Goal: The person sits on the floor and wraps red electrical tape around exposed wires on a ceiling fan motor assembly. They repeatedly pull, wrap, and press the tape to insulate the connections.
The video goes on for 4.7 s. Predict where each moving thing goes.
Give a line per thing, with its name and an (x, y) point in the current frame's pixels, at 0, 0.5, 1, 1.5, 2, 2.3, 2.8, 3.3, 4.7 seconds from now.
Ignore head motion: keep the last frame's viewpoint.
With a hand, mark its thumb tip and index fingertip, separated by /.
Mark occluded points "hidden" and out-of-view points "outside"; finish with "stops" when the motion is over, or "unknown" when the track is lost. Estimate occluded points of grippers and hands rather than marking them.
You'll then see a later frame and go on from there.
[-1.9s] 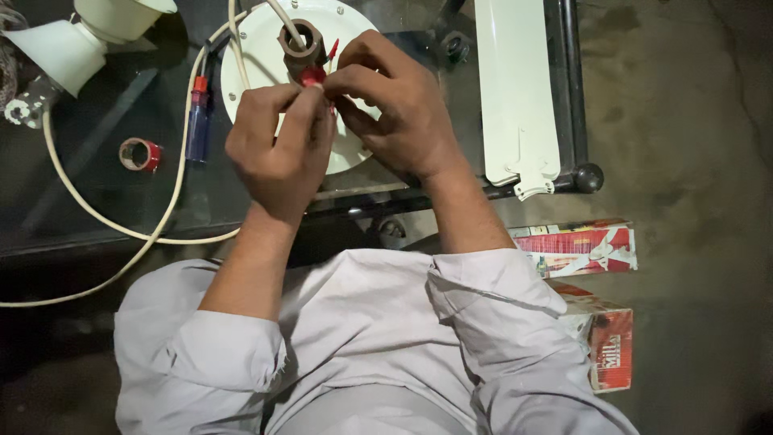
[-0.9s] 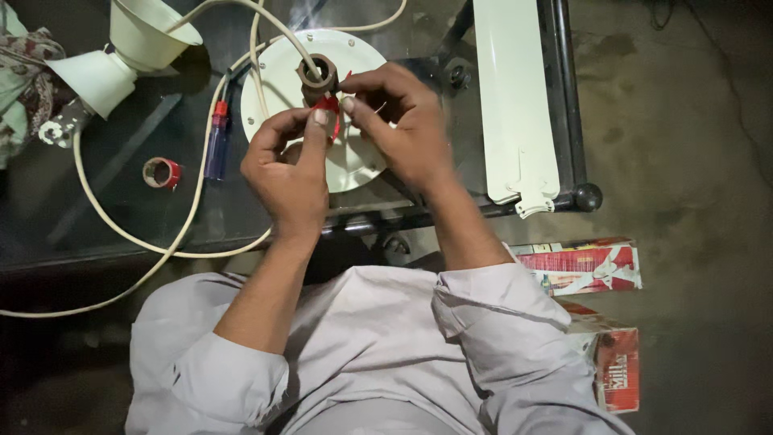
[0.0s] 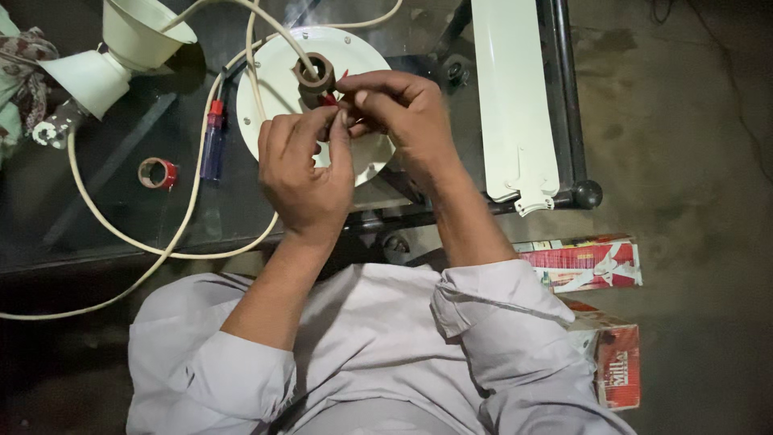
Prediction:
right hand: (360, 96)/(346, 85) (350, 102)/(346, 94) (351, 93)/(356, 92) (349, 92)/(353, 85) (344, 90)/(360, 79) (344, 104)/(343, 91) (349, 109)/(340, 92) (357, 102)/(347, 78) (350, 105)/(347, 86)

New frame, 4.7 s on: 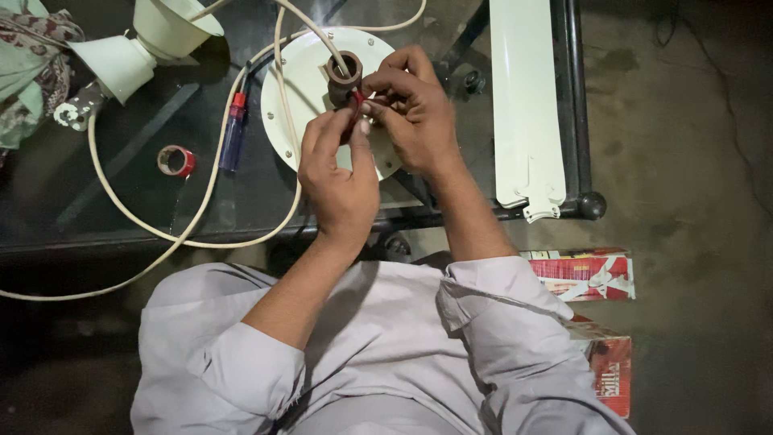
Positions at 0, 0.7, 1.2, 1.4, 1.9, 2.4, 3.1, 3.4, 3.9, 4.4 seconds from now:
left hand: (363, 127)/(354, 108) (332, 129)/(324, 116) (321, 88)/(320, 53) (322, 81)/(325, 57) (323, 80)/(332, 58) (326, 80)/(333, 55) (326, 88)/(324, 61) (324, 88)/(322, 63) (324, 92)/(323, 60) (310, 93)/(300, 58)
right hand: (368, 106)/(366, 87) (384, 88)/(398, 42) (364, 121)/(380, 50) (376, 119)/(382, 51) (363, 113)/(369, 73) (362, 113)/(370, 74) (366, 110)/(376, 80) (369, 109)/(373, 87) (367, 110)/(368, 86) (368, 112)/(370, 74)

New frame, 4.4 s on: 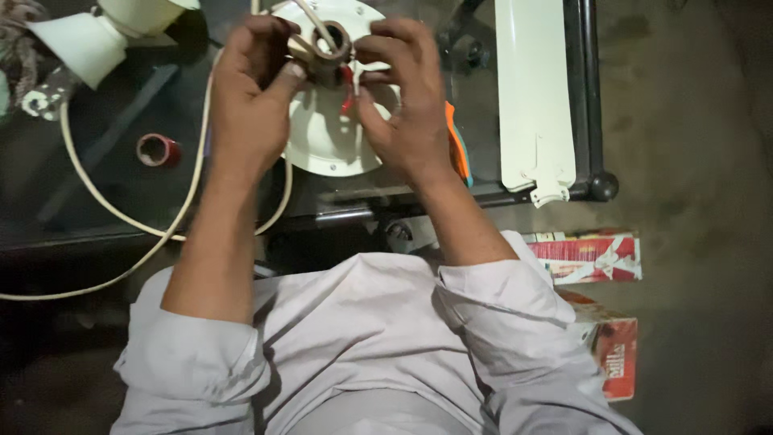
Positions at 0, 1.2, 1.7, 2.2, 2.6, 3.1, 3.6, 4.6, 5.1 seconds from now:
red-taped wire ends: (349, 87) (338, 106) (362, 101) (360, 98) (350, 96) (354, 89) (352, 87) (353, 88) (360, 87)
left hand: (297, 67)/(284, 27) (285, 56)/(275, 26) (303, 57)/(295, 24) (312, 62)/(307, 25) (300, 54)/(289, 0) (313, 49)/(306, 19) (310, 62)/(316, 21) (307, 75)/(313, 36) (309, 72)/(311, 35)
right hand: (361, 87)/(362, 44) (354, 120)/(362, 82) (383, 118)/(386, 73) (378, 95)/(387, 61) (362, 94)/(385, 47) (343, 94)/(381, 17) (328, 99)/(355, 17) (328, 97)/(357, 16) (337, 98)/(361, 22)

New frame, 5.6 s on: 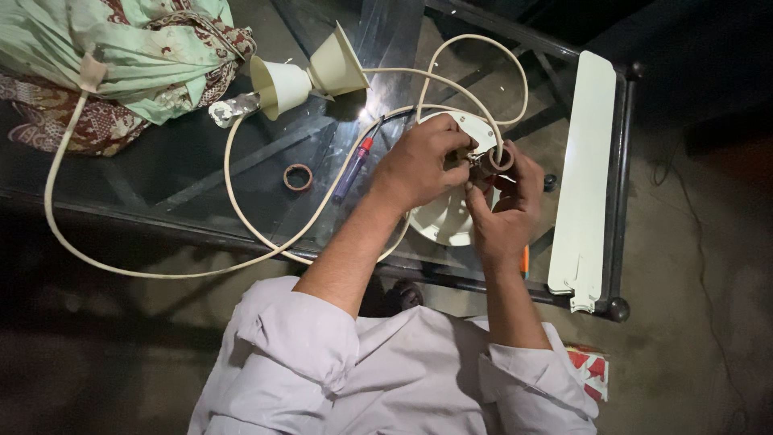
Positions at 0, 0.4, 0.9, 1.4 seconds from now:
right hand: (469, 186)/(506, 147) (471, 186)/(505, 147) (468, 188)/(506, 144) (487, 210)/(523, 143)

